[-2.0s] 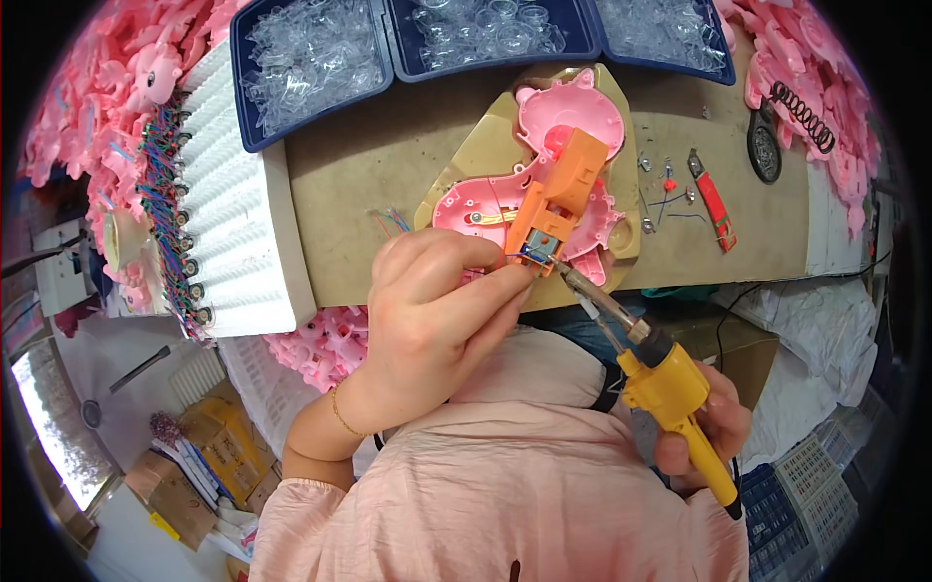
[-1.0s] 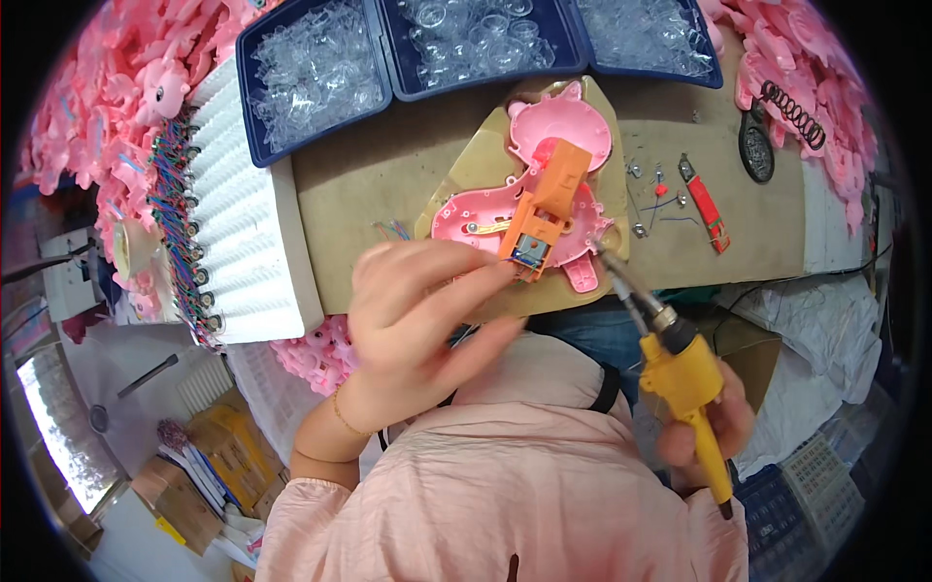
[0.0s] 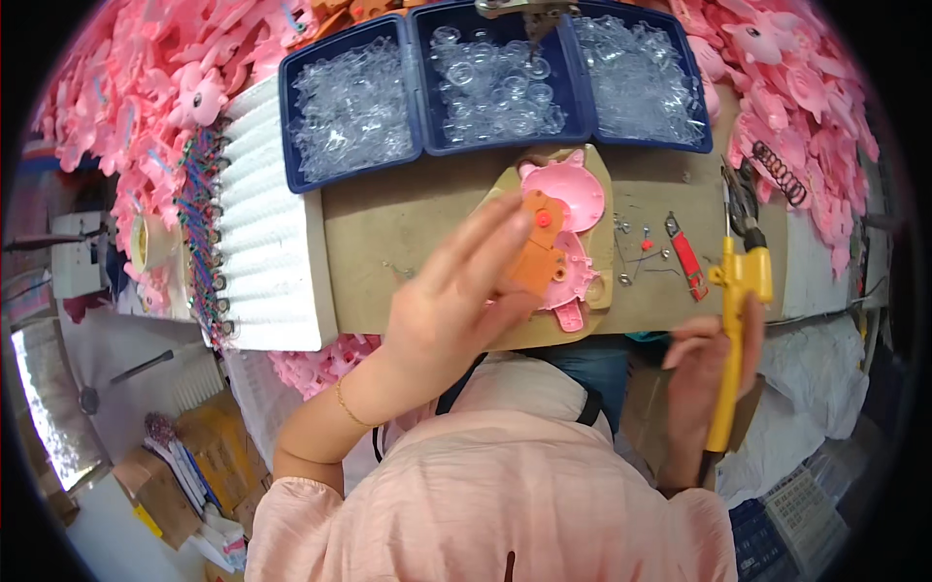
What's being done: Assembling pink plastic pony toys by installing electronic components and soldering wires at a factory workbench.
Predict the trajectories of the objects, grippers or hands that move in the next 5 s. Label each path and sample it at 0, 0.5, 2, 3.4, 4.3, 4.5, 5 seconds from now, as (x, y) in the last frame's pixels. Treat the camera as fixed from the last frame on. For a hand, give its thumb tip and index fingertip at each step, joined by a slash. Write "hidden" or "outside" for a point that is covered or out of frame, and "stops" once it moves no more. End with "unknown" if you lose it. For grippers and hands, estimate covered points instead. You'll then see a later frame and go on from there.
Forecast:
yellow soldering iron: (746, 279) (655, 276) (639, 383) (810, 238) stops
orange plastic gearbox: (533, 247) (530, 245) (530, 245) (530, 245) (599, 267) (575, 296) (539, 322)
small speaker with colored wire harness: (424, 299) (424, 299) (424, 299) (424, 299) (458, 183) (471, 191) (434, 221)
left hand: (528, 292)/(534, 220) (553, 359)/(579, 298) (535, 293)/(534, 286) (449, 346)/(453, 333) (458, 273)/(455, 243) (470, 305)/(471, 275) (464, 312)/(462, 281)
right hand: (723, 348)/(739, 290) (566, 351)/(601, 347) (652, 422)/(636, 370) (798, 269)/(803, 255) (649, 263)/(654, 252) (615, 274)/(609, 254) (496, 308)/(480, 283)

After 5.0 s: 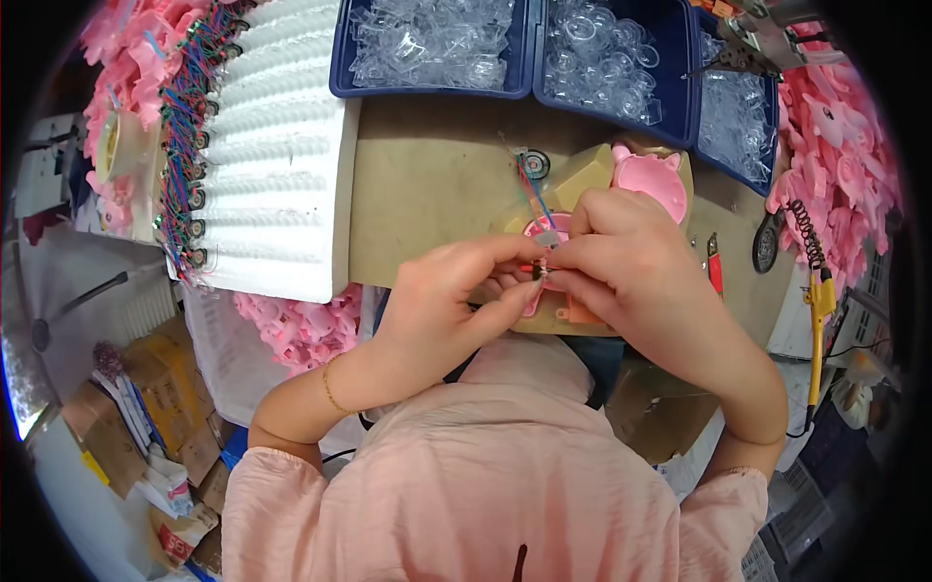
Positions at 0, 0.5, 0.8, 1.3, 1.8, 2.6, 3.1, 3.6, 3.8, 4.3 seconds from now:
small speaker with colored wire harness: (533, 178) (541, 167) (538, 168) (534, 173) (558, 160) (597, 236) (558, 169) (574, 182) (598, 219) (609, 219)
left hand: (533, 289)/(537, 253) (505, 285)/(531, 253) (486, 308)/(522, 263) (549, 230)/(518, 215) (546, 223)/(534, 217) (546, 185)/(542, 150) (579, 210)/(576, 199) (569, 223)/(577, 206) (582, 223)/(585, 209) (588, 229)/(590, 210)
right hand: (567, 291)/(560, 262) (568, 280)/(575, 272) (568, 279)/(571, 273) (677, 257)/(681, 236) (637, 330)/(653, 321) (646, 236)/(645, 223) (646, 338)/(655, 319) (616, 273)/(620, 259) (594, 262)/(593, 249) (618, 251)/(617, 236)

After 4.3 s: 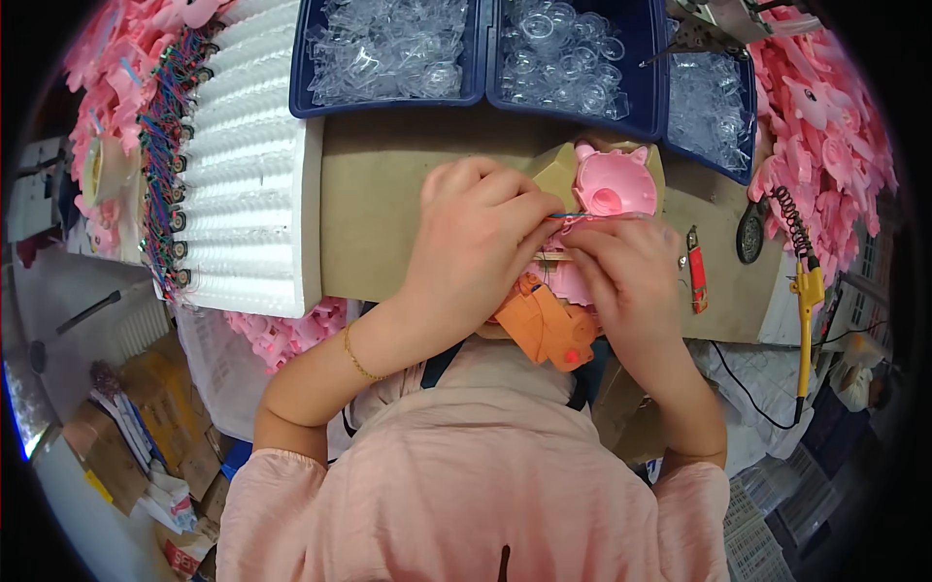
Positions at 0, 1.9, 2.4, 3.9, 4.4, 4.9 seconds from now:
orange plastic gearbox: (546, 323) (556, 268) (586, 263) stops
small speaker with colored wire harness: (571, 218) (480, 181) (480, 181) (525, 191) (557, 189) (578, 219)
left hand: (548, 230)/(548, 211) (479, 303)/(506, 266) (552, 297)/(580, 259) (553, 239)/(543, 217) (553, 212)/(548, 202) (553, 222)/(531, 207)
right hand: (582, 250)/(579, 235) (602, 313)/(606, 238) (593, 300)/(620, 257) (568, 147)/(569, 133) (607, 195)/(606, 196) (618, 215)/(619, 190)

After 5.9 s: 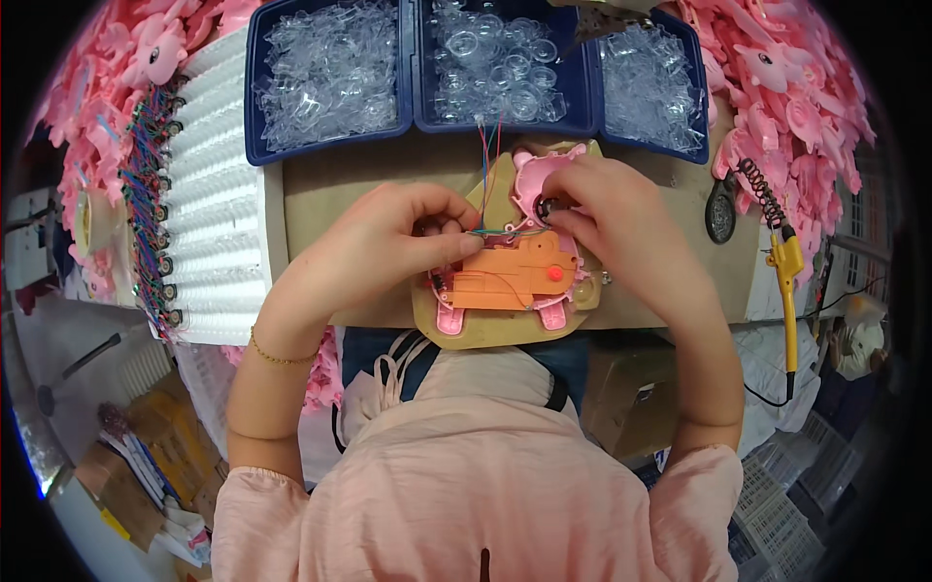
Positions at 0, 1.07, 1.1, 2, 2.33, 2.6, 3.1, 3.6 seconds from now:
left hand: (470, 246)/(467, 235) (481, 246)/(483, 243) (480, 243)/(484, 241) (515, 307)/(533, 275) (556, 331)/(567, 308) (489, 329)/(501, 297) (507, 315)/(533, 290) (487, 332)/(531, 304)
right hand: (559, 215)/(559, 196) (551, 204)/(557, 197) (550, 204)/(557, 197) (591, 371)/(592, 343) (611, 316)/(602, 301) (605, 306)/(608, 296) (572, 341)/(580, 336) (583, 281)/(583, 264)

